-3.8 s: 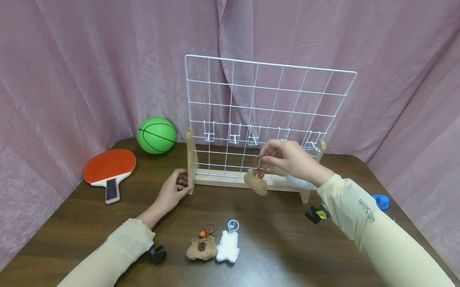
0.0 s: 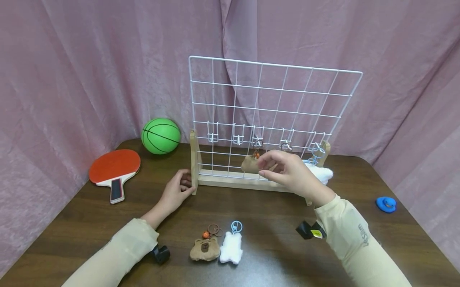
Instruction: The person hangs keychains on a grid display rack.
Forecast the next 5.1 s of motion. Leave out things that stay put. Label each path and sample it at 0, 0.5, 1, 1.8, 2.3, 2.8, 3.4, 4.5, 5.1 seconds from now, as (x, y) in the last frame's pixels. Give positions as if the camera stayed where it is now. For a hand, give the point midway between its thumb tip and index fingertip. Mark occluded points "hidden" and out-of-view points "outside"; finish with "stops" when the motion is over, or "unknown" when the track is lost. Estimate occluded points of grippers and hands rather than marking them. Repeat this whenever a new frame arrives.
right hand: (255, 168) (250, 180) (247, 189) (241, 206) (238, 216) (236, 222) (235, 225) (236, 223) (237, 221)

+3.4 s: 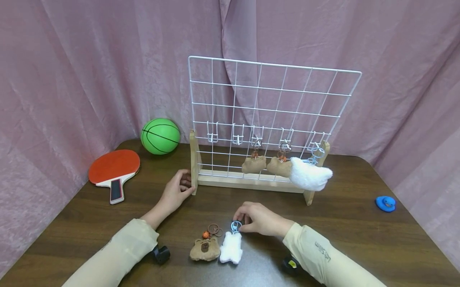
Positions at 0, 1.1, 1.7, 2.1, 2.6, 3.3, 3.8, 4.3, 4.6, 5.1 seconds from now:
small white plush keychain: (231, 247) (231, 247) (232, 248) (232, 248) (233, 245) (238, 217) (238, 207) (235, 199) (237, 197) (237, 186)
right hand: (235, 225) (236, 223) (237, 221) (238, 219) (240, 213) (240, 198) (240, 188) (239, 179) (240, 172) (241, 162)

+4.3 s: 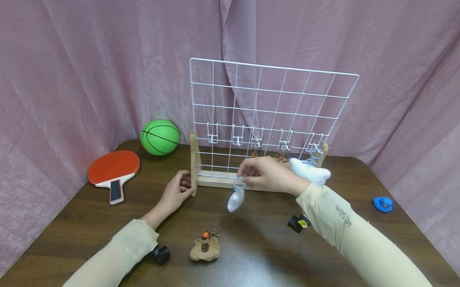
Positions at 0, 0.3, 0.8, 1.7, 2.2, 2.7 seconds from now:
small white plush keychain: (236, 199) (237, 197) (237, 186) (236, 169) (236, 167) (234, 166)
right hand: (239, 179) (240, 172) (240, 162) (240, 146) (239, 144) (237, 144)

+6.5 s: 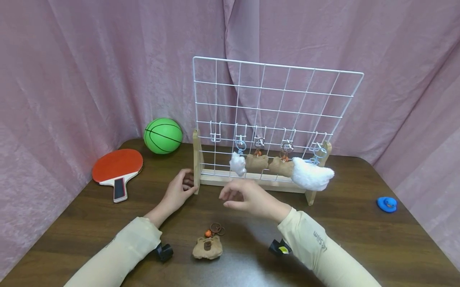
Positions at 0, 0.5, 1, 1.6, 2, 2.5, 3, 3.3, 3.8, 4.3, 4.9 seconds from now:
brown plush bear keychain: (208, 247) (208, 247) (208, 247) (208, 247) (207, 247) (207, 247) (207, 246) (208, 246) (208, 245) (210, 243) (222, 230)
right hand: (220, 200) (218, 211) (218, 221) (214, 226) (213, 227) (214, 227) (215, 226) (218, 223) (219, 218) (219, 214) (222, 206)

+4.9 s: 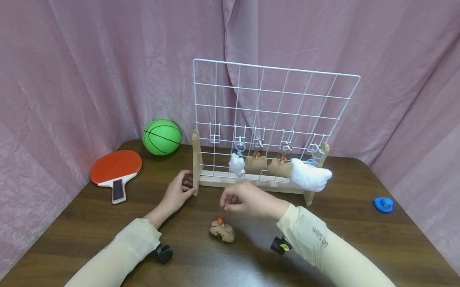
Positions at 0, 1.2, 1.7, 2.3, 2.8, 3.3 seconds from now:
brown plush bear keychain: (222, 230) (224, 206) (224, 193) (220, 182) (213, 170) (209, 166)
right hand: (222, 207) (224, 182) (223, 171) (220, 157) (215, 146) (212, 142)

